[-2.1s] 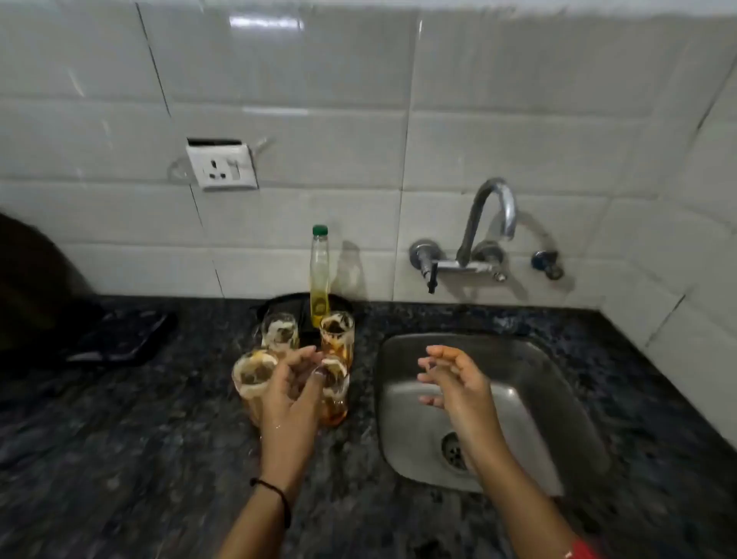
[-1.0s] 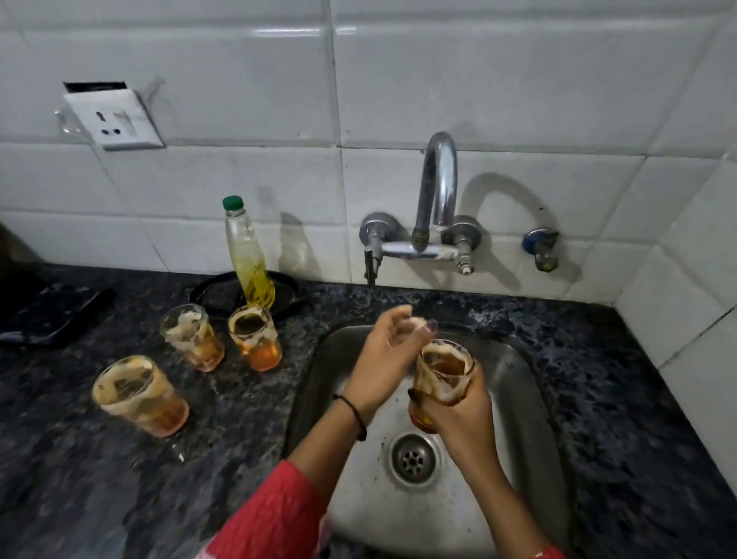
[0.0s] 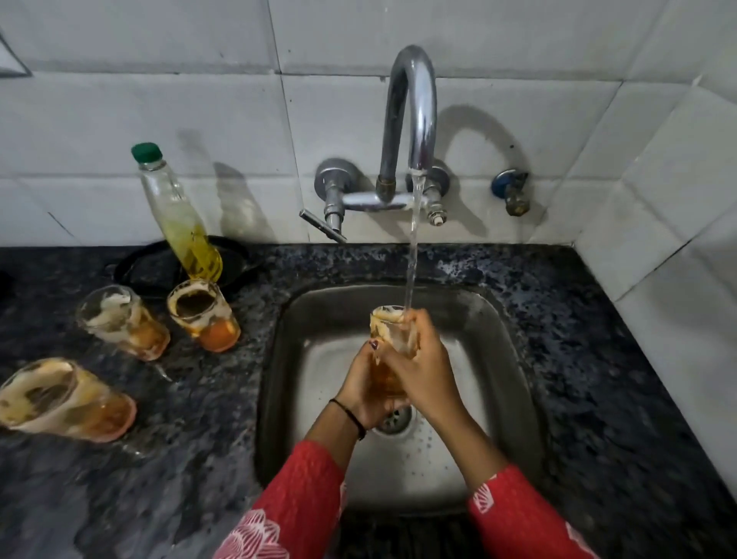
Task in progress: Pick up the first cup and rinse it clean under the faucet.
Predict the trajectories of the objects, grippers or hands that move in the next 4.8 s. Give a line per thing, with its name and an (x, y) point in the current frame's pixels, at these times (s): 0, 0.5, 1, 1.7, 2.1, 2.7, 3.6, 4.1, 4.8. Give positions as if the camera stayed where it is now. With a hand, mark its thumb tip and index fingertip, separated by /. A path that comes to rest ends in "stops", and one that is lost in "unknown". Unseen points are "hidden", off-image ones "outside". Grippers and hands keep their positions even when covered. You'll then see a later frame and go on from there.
small drinking glass: (391, 349) (385, 359) (380, 347) (372, 359) (386, 359) (389, 338) (388, 323) (391, 332) (385, 324)
left hand: (388, 339)/(418, 352) (375, 339)/(398, 345) (360, 323)/(392, 339) (351, 331)/(387, 355) (365, 336)/(399, 356) (366, 316)/(397, 336) (368, 305)/(395, 321) (379, 302)/(403, 325) (363, 316)/(402, 325)
right hand: (375, 344)/(389, 320) (391, 324)/(387, 338) (374, 350)/(364, 338) (355, 374)/(349, 379) (375, 355)/(363, 356) (373, 351)/(365, 356) (369, 327)/(360, 328) (394, 357)/(386, 347) (380, 333)/(370, 327)

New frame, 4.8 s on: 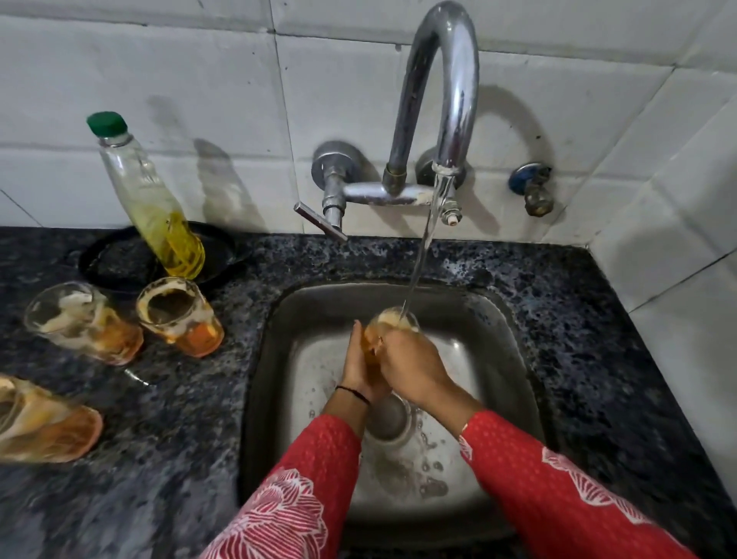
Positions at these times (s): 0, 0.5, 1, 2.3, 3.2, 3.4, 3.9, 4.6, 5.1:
small drinking glass: (387, 334) (389, 335) (380, 338) (387, 351) (394, 357) (392, 358) (397, 352) (393, 350) (397, 345)
left hand: (361, 320)/(404, 332) (362, 312)/(409, 331) (358, 315)/(394, 323) (407, 371)/(389, 336) (417, 351)/(419, 333) (421, 354)/(422, 338) (428, 349)/(428, 331) (418, 359)/(403, 322) (424, 355)/(414, 325)
right hand: (381, 343)/(370, 334) (384, 341)/(375, 335) (383, 336)/(370, 328) (383, 311)/(391, 334) (386, 303)/(388, 322) (383, 307)/(396, 327) (390, 299)/(391, 319) (384, 309)/(394, 332) (394, 300)/(394, 314)

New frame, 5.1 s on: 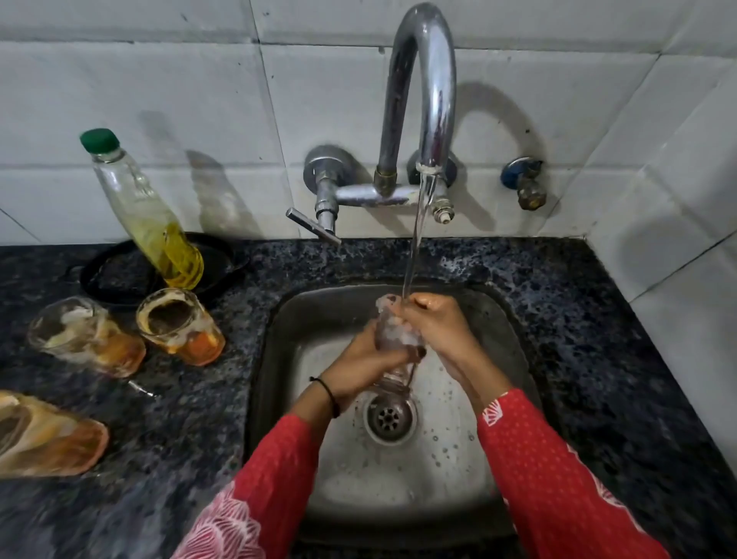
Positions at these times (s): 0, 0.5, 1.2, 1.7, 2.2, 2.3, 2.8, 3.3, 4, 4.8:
small drinking glass: (396, 346) (397, 336) (395, 344) (410, 336) (388, 345) (382, 340) (398, 318) (383, 332) (374, 416) outside
left hand: (423, 355)/(412, 325) (403, 327)/(426, 329) (399, 374)/(392, 340) (391, 313)/(387, 308) (401, 394)/(388, 331) (394, 386)/(386, 337) (357, 303)/(317, 260) (318, 244)/(324, 221) (404, 467)/(384, 408) outside
right hand: (390, 301)/(392, 315) (402, 283)/(396, 292) (398, 352)/(384, 345) (435, 331)/(426, 326) (398, 300)/(398, 298) (382, 300)/(389, 284) (378, 306)/(411, 274) (390, 281)/(401, 280) (414, 402)/(371, 424) outside

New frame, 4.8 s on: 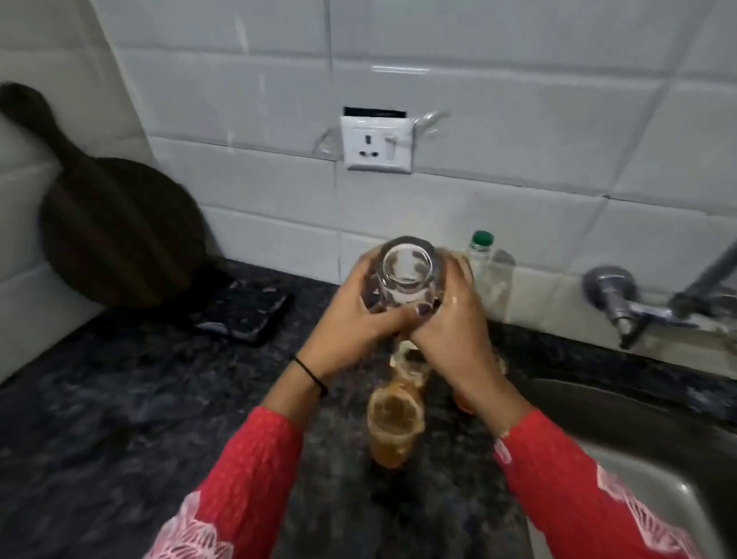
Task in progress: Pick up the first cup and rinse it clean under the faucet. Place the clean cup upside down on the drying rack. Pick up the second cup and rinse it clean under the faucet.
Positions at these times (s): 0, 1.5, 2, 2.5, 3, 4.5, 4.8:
small drinking glass: (405, 277) (242, 265) (242, 265) (242, 265) (242, 265) hidden hidden
tall drinking glass: (395, 425) (395, 425) (402, 427) (522, 467) outside (659, 465) (655, 489)
left hand: (421, 316)/(401, 255) (260, 256)/(266, 242) (417, 453)/(386, 388) (573, 512)/(539, 444) (719, 465)/(667, 386) (650, 453)/(680, 464) (648, 469)/(678, 490)
right hand: (395, 307)/(414, 260) (276, 254)/(278, 244) (447, 462)/(453, 411) (567, 518)/(562, 452) outside (704, 451)/(697, 452) (711, 524)/(673, 497)

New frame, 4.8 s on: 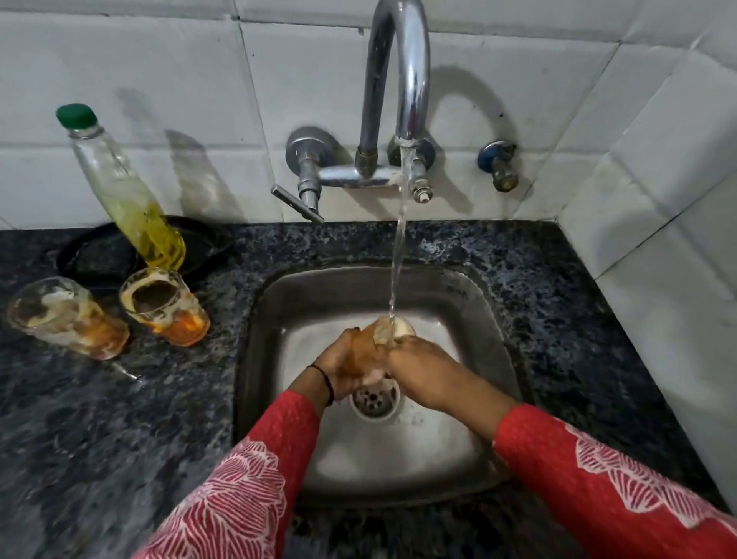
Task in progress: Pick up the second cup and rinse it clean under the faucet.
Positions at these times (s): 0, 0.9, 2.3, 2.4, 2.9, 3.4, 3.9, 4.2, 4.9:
tall drinking glass: (380, 343) (365, 356) (376, 366) (370, 364) (370, 370) (368, 356) (367, 325) (368, 327) (369, 335)
left hand: (369, 330)/(389, 340) (349, 321)/(388, 349) (353, 325)/(380, 350) (348, 331)/(378, 354) (355, 328)/(382, 358) (344, 314)/(368, 340) (334, 310)/(357, 319) (349, 308)/(369, 319) (344, 319)/(363, 329)
right hand: (390, 367)/(371, 353) (365, 375)/(356, 368) (351, 355)/(345, 364) (354, 369)/(352, 369) (367, 398)/(362, 392) (379, 376)/(371, 373) (346, 333)/(336, 334) (364, 342)/(355, 335) (347, 340)/(338, 344)

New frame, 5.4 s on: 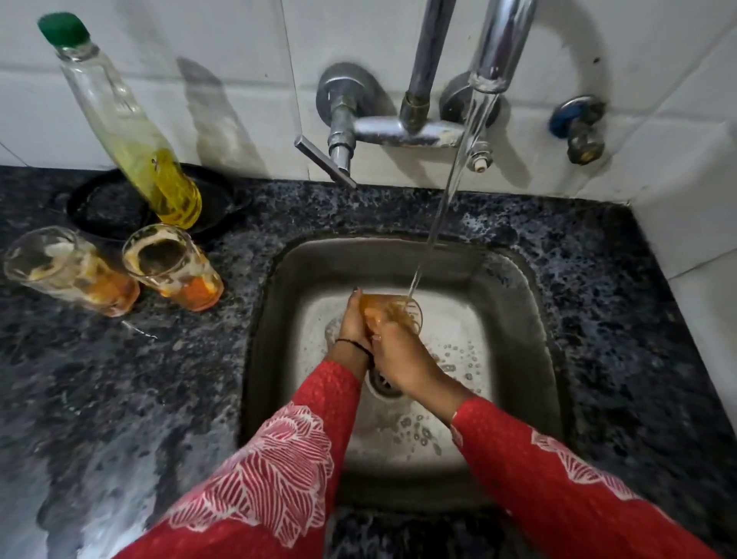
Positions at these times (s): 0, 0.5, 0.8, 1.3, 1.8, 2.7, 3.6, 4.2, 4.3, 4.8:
tall drinking glass: (390, 315) (415, 321) (432, 313) (390, 305) (404, 345) (396, 316) (395, 306) (406, 309) (404, 316) (406, 290)
left hand: (359, 291)/(393, 304) (412, 273)/(409, 271) (426, 258)/(437, 272) (409, 347)/(384, 298) (429, 341)/(426, 333) (422, 323)/(401, 269) (430, 313)/(414, 267) (423, 284)/(445, 291) (437, 307)/(424, 285) (429, 315)/(399, 248)
right hand: (376, 338)/(367, 333) (453, 328)/(442, 338) (457, 321)/(442, 316) (381, 264)/(393, 297) (413, 289)/(408, 307) (405, 267)/(398, 285) (397, 252)/(396, 273) (416, 234)/(413, 265) (399, 251)/(406, 279) (400, 253)/(400, 276)

